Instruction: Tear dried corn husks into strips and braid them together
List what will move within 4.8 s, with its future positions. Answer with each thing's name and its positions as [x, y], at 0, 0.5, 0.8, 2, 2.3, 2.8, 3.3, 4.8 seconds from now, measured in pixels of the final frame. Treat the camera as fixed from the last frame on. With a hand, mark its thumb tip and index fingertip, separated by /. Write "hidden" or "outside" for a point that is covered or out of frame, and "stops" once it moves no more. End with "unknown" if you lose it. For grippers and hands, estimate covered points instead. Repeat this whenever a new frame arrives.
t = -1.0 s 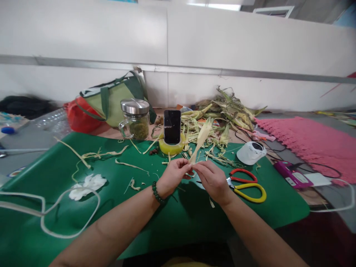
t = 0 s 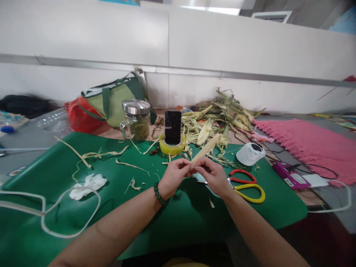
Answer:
pale dried corn husk: [204, 151] [200, 153] [205, 164] [207, 160] [205, 155] [204, 152] [205, 152] [203, 155]
left hand: [200, 164]/[195, 167] [201, 168]/[194, 166] [203, 171]/[196, 168] [198, 173]/[199, 172] [201, 170]/[201, 169] [202, 167]/[199, 171] [201, 169]/[194, 173] [198, 168]/[192, 171]
right hand: [195, 166]/[196, 169] [193, 168]/[196, 167] [195, 168]/[202, 162] [197, 169]/[195, 171] [198, 166]/[197, 170] stops

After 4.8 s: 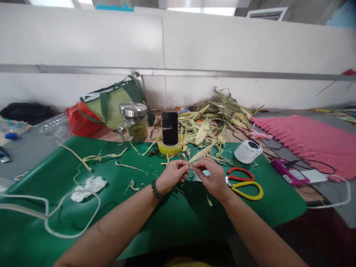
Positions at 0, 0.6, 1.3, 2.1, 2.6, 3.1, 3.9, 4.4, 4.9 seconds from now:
pale dried corn husk: [200, 154] [195, 149] [203, 156] [193, 150] [195, 148] [196, 148] [204, 157] [200, 151] [201, 151]
right hand: [194, 166]/[194, 169] [193, 168]/[190, 170] [193, 164]/[193, 166] [193, 164]/[195, 168] [194, 167]/[189, 168] [194, 164]/[191, 169] [193, 165]/[196, 164] [192, 165]/[196, 160] [194, 169]/[197, 168]

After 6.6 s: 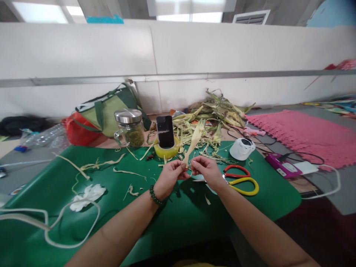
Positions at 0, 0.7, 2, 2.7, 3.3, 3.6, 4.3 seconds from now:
pale dried corn husk: [190, 150] [196, 155] [187, 157] stops
left hand: [191, 163]/[187, 168] [192, 165]/[187, 167] [194, 166]/[189, 170] [195, 169]/[189, 172] [193, 171]/[188, 172] [195, 173]/[189, 173] [194, 169]/[189, 171]
right hand: [190, 163]/[191, 165] [189, 168]/[187, 170] stops

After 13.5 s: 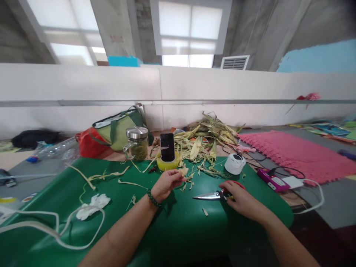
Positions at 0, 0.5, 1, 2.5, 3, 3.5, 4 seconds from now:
pale dried corn husk: [183, 172] [180, 169] [182, 170] [189, 182] [184, 176] [172, 168] [176, 164]
scissors with red and yellow handles: [222, 195] [228, 201] [232, 212] [221, 201] [228, 190] stops
left hand: [186, 173]/[182, 175] [182, 170]/[179, 172] [183, 171]/[181, 173] [191, 180]/[189, 181] [185, 173]/[181, 176] [173, 165]/[171, 167] [176, 166]/[174, 164]
right hand: [232, 200]/[220, 190] [243, 206]/[226, 194] [233, 225]/[227, 212] [214, 201]/[220, 203] [238, 198]/[228, 187] [172, 169]/[172, 168] [178, 166]/[179, 166]

